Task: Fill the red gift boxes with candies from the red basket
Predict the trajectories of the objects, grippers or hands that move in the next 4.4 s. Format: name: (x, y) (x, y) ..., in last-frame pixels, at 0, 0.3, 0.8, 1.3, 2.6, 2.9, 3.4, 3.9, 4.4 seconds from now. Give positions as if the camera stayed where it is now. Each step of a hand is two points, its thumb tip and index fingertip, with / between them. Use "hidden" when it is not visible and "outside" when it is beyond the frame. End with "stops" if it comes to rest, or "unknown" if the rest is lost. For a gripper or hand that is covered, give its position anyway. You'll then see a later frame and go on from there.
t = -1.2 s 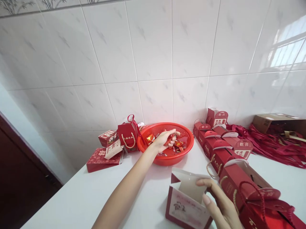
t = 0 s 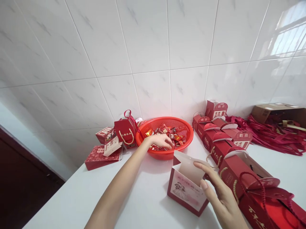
red gift box with pink picture panel: (188, 185) (188, 185) (189, 183) (189, 185) (188, 189) (189, 191) (184, 186) (183, 164) (286, 131)
handful of red wrapped candies: hidden hidden (172, 134) (172, 137) (182, 154) (192, 176) hidden hidden hidden
left hand: (169, 147)/(174, 146) (176, 150)/(179, 134) (170, 138)/(176, 138) (170, 139)/(179, 138) (201, 162)/(207, 153) (203, 153)/(211, 148) (177, 173)/(186, 158) (175, 145)/(176, 149) (266, 112)/(275, 114)
right hand: (200, 180)/(194, 165) (200, 181)/(193, 165) (202, 181)/(194, 166) (202, 182)/(194, 168) (200, 181)/(194, 165) (200, 182)/(194, 166) (198, 183)/(200, 161) (211, 185)/(210, 173) (192, 200)/(184, 201)

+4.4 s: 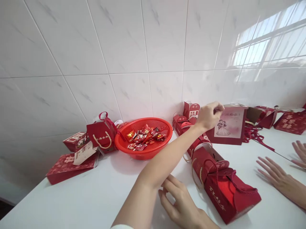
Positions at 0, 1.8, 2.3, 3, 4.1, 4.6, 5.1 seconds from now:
red gift box with pink picture panel: (229, 125) (223, 146) stops
red gift box with ribbon and gold rope handles: (102, 135) (100, 137) (140, 174) (163, 174) (162, 179) (161, 183) (161, 192)
left hand: (219, 112)/(224, 113) (90, 132)/(95, 128) (121, 166)/(116, 177) (146, 188)/(146, 188) (144, 180)/(156, 176) (144, 187)/(159, 158) (149, 199)/(158, 159)
right hand: (163, 193)/(156, 195) (160, 197)/(152, 199) (176, 172)/(175, 157) (170, 173)/(168, 177) (168, 185)/(162, 168) (168, 183)/(173, 157) (171, 173)/(168, 161)

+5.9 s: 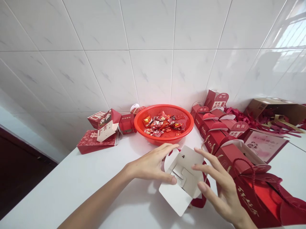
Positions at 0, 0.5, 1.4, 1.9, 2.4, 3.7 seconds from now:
red gift box with ribbon and gold rope handles: (185, 179) (183, 166) (184, 172) (183, 171) (182, 170) (183, 180)
left hand: (180, 184)/(181, 146) (179, 172)/(173, 150) (173, 168)/(171, 153) (163, 141)/(163, 135) (158, 141)/(162, 140) (159, 125)/(164, 124)
right hand: (198, 176)/(194, 168) (199, 160)/(197, 157) (194, 171)/(191, 158) unknown

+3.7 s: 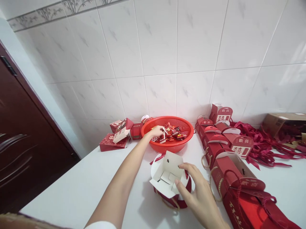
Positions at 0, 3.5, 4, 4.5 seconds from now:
red gift box with ribbon and gold rope handles: (170, 180) hidden hidden (159, 176)

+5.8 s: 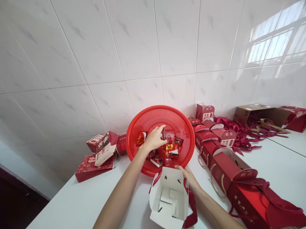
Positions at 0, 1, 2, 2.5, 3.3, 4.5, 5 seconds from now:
red gift box with ribbon and gold rope handles: (170, 198) (170, 198) (170, 198) (170, 198) (169, 200) (168, 195) (168, 190)
left hand: (165, 141)/(166, 126) (154, 146)/(154, 138) (159, 154)/(157, 150) (161, 154)/(163, 147) (162, 153)/(166, 149) (157, 142)/(161, 137) (157, 138)/(158, 134)

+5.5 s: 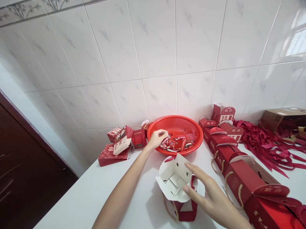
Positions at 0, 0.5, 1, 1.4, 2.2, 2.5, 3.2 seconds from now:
left hand: (170, 134)/(168, 134) (168, 133)/(166, 136) (163, 151)/(166, 150) (166, 152)/(165, 151) (169, 151)/(167, 151) (173, 134)/(169, 139) (166, 128)/(169, 130)

